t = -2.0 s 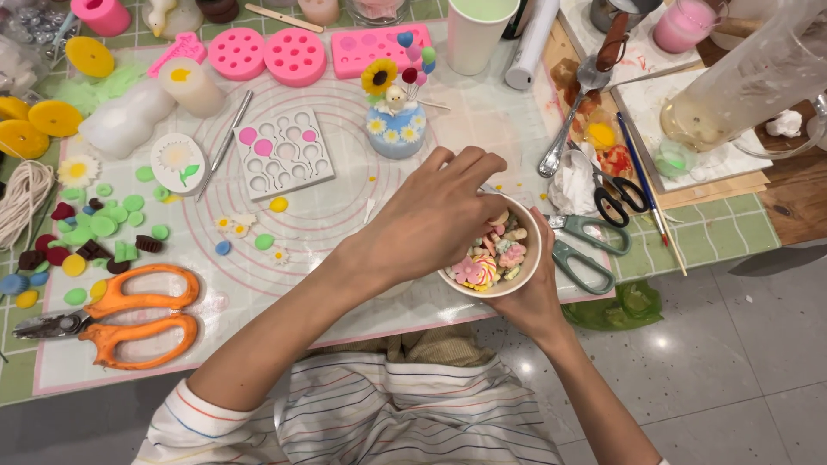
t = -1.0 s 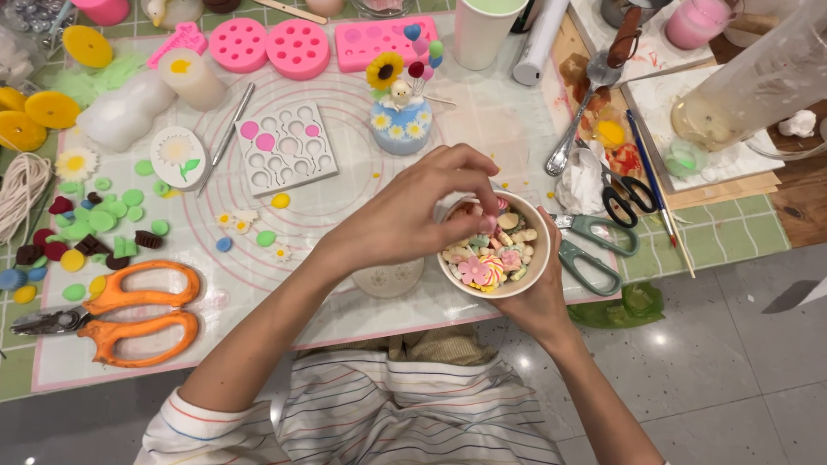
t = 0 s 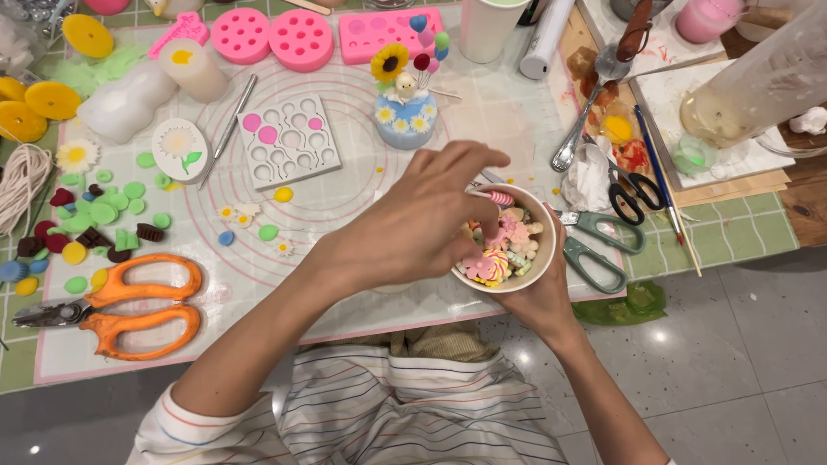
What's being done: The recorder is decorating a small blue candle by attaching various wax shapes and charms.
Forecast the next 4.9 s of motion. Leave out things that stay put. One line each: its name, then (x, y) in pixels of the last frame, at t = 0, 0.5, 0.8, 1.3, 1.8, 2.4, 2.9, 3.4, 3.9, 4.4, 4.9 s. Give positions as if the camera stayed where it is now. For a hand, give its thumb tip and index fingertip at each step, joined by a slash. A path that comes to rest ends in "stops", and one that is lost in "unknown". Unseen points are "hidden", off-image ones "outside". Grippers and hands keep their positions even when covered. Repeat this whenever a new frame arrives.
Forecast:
white paper cup: (504, 242) (499, 241) (512, 244) (509, 240) (489, 238) (486, 235) (487, 237) (492, 240) (495, 233) (496, 233) (502, 237)
bunch of colorful wax charms: (503, 247) (500, 245) (512, 252) (511, 246) (481, 240) (477, 237) (478, 239) (483, 242) (484, 233) (485, 235) (499, 246)
round swirl lollipop charm: (492, 266) (492, 266) (492, 266) (495, 263) (471, 166) (376, 120) (342, 99) (359, 99) (360, 99) (385, 111) (502, 241)
left hand: (471, 251)/(482, 234) (494, 235)/(483, 216) (490, 254)/(517, 239) (488, 248)/(495, 233) (462, 181)/(457, 168) (367, 130)/(370, 128) (339, 109)/(339, 107) (353, 107)/(353, 105) (357, 106)/(356, 104) (384, 121)/(378, 112) (500, 237)/(490, 227)
right hand: (470, 276)/(527, 199) (464, 275)/(525, 197) (467, 277)/(520, 197) (466, 278)/(517, 198) (451, 278)/(507, 199) (449, 276)/(504, 200) (450, 278)/(507, 207) (452, 279)/(510, 202) (453, 275)/(518, 206) (456, 274)/(525, 199) (453, 272)/(514, 193)

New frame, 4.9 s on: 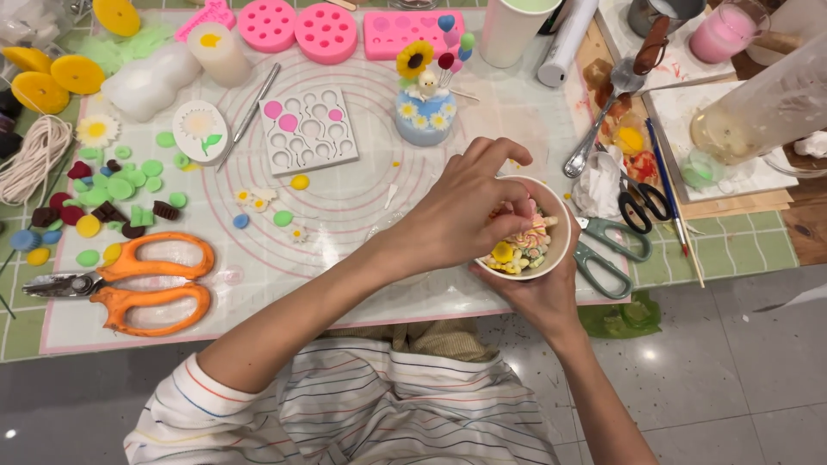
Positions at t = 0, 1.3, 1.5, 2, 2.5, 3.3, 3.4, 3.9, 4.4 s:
bunch of colorful wax charms: (522, 240) (504, 227) (505, 226) (517, 223) stops
pink striped twist lollipop charm: hidden (411, 88) (419, 94) (531, 226) (519, 233) (533, 235) stops
cream daisy wax charm: (471, 223) (471, 223) (471, 223) hidden hidden (484, 184) (464, 170) (447, 195) (445, 182)
left hand: (522, 232)/(512, 222) (396, 114)/(397, 118) (399, 119)/(401, 123) (499, 216)/(499, 200) (488, 225)/(486, 208) (479, 174)/(477, 180) (464, 166)/(458, 172) (445, 187)/(431, 187) (443, 178)/(433, 176)
right hand: (471, 265)/(537, 190) (470, 266)/(544, 200) (471, 266)/(545, 199) (543, 248)/(566, 192) (521, 251)/(527, 216) (533, 243)/(513, 209) (527, 247)/(516, 217) (546, 239)/(531, 200) (533, 251)/(540, 207)

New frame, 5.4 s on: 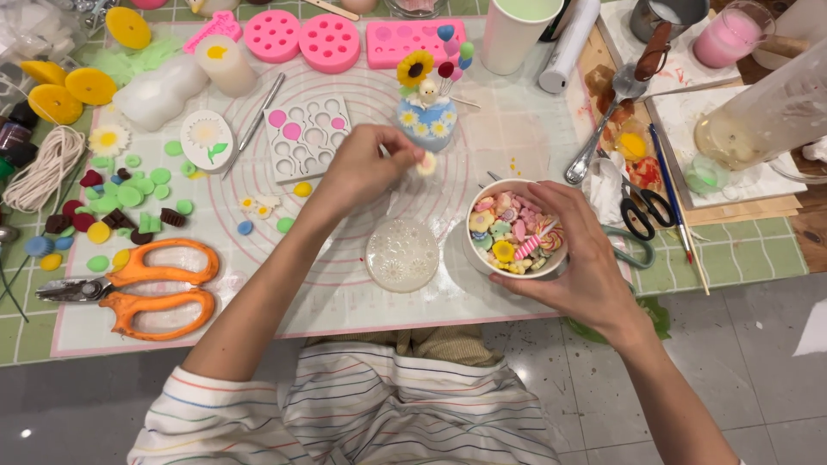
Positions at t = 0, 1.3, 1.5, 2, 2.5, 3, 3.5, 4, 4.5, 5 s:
white paper cup: (517, 230) (510, 249) (511, 250) (519, 233) (551, 183) (549, 117) (541, 105) (540, 105) (541, 101) (545, 100)
bunch of colorful wax charms: (512, 232) (509, 249) (509, 249) (516, 239) (546, 187) (548, 118) (538, 106) stops
cream daisy wax charm: (425, 163) hidden hidden hidden hidden (428, 208) stops
left hand: (418, 152)/(417, 155) (477, 244)/(489, 211) (496, 238)/(501, 212) (501, 219)/(499, 203) (528, 183)/(533, 147) (495, 111)/(487, 106) (482, 138)/(487, 136) (436, 122)/(448, 115) (440, 146)/(390, 51) (426, 138)/(373, 44)
right hand: (498, 282)/(532, 185) (503, 295)/(534, 213) (499, 295)/(535, 211) (488, 277)/(567, 184) (524, 230)/(603, 128) (555, 163)/(575, 56) (558, 143)/(547, 56) (556, 144)/(543, 61) (556, 141)/(548, 62) (559, 139)/(553, 59)

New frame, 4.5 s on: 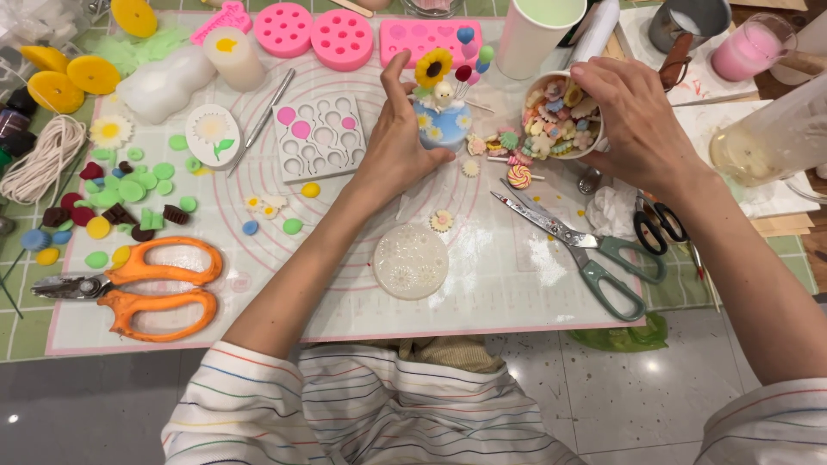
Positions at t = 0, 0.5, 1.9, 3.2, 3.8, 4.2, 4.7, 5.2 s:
white paper cup: (566, 115) (570, 114) (570, 112) (585, 117) (587, 108) (582, 105) (579, 100) (574, 96)
bunch of colorful wax charms: (560, 121) (562, 121) (558, 121) (591, 119) (588, 115) (559, 122) (548, 120) (543, 120)
decorated blue candle: (443, 124) (433, 119) (427, 125) stops
left hand: (454, 154)/(408, 53) (440, 145)/(391, 45) (413, 85)/(407, 59) (567, 150)/(602, 135) (566, 141)/(573, 119) (404, 109)/(405, 107) (391, 108)/(395, 109) (408, 120)/(413, 121)
right hand: (576, 154)/(576, 75) (579, 152)/(583, 72) (578, 151)/(585, 70) (577, 152)/(610, 74) (577, 146)/(614, 68) (584, 140)/(603, 73) (583, 136)/(596, 74) (578, 133)/(588, 61)

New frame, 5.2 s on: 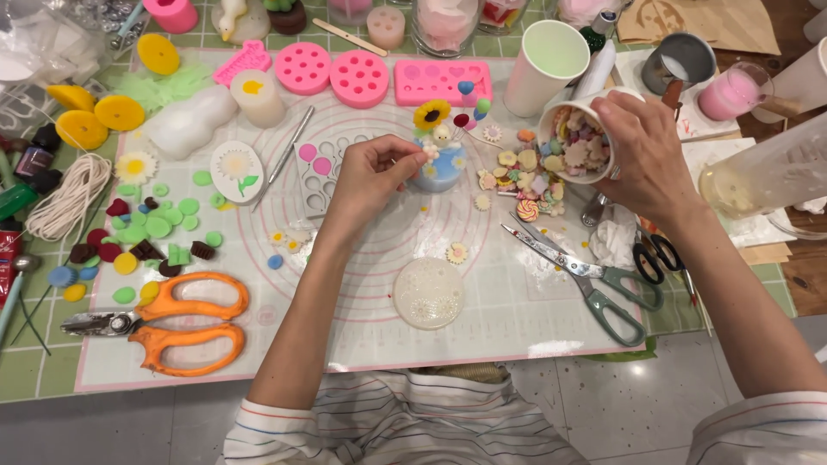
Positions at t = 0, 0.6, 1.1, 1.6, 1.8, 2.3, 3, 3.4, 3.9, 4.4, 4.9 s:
white paper cup: (581, 138) (586, 134) (600, 127) (619, 127) (631, 129) (622, 221) (599, 140) (607, 124) (632, 139) (612, 123) (647, 132)
bunch of colorful wax charms: (552, 160) (540, 171) (532, 173) (523, 167) stops
small pale pink flower charm: (430, 151) (430, 154) (422, 162) (421, 160) (419, 158) (450, 188) (500, 222) (489, 214) (479, 208) (477, 206) (475, 199)
left hand: (420, 159)/(424, 159) (421, 161)/(423, 161) (410, 160)/(414, 167) (410, 159)/(413, 167) (409, 157)/(411, 164) (439, 188)/(441, 192) (495, 223)/(487, 226) (481, 216)/(479, 220) (473, 209)/(469, 210) (473, 207)/(470, 211) (465, 201)/(462, 204)
right hand: (583, 170)/(599, 109) (585, 171)/(594, 100) (587, 163)/(617, 98) (618, 164)/(641, 103) (609, 171)/(676, 99) (583, 251)/(679, 188) (609, 171)/(588, 125) (612, 162)/(594, 113) (614, 169)/(657, 113) (619, 152)/(603, 109) (627, 163)/(678, 107)

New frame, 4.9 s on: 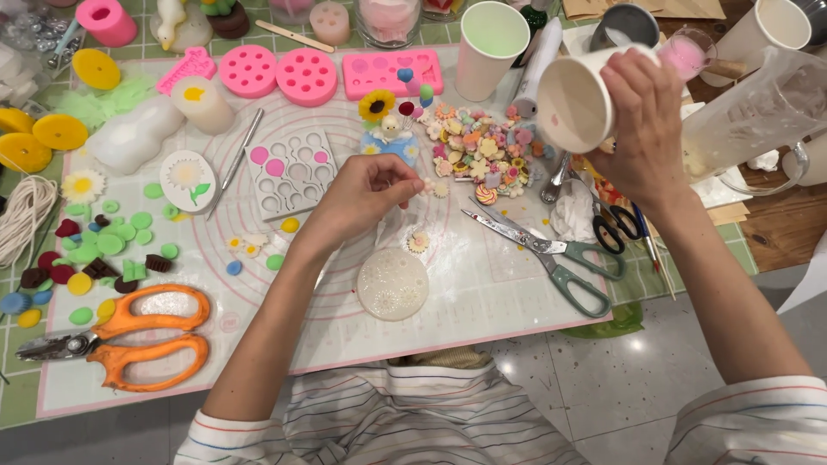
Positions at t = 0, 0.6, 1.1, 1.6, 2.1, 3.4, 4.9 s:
white paper cup: (584, 101) (585, 137) (502, 253) stops
small pale pink flower charm: (428, 185) (421, 177) (415, 177) (411, 177) (415, 178) (396, 158) (397, 157)
left hand: (417, 187)/(416, 191) (409, 178)/(410, 182) (402, 178)/(405, 182) (397, 177)/(404, 181) (400, 179)/(406, 181) (383, 159)/(387, 165) (387, 155)/(393, 158)
right hand: (575, 134)/(609, 73) (550, 183)/(636, 108) (489, 309)/(534, 206) (507, 144)/(498, 119) (491, 119)/(483, 101) (484, 173)/(482, 149) (435, 171)/(423, 147)

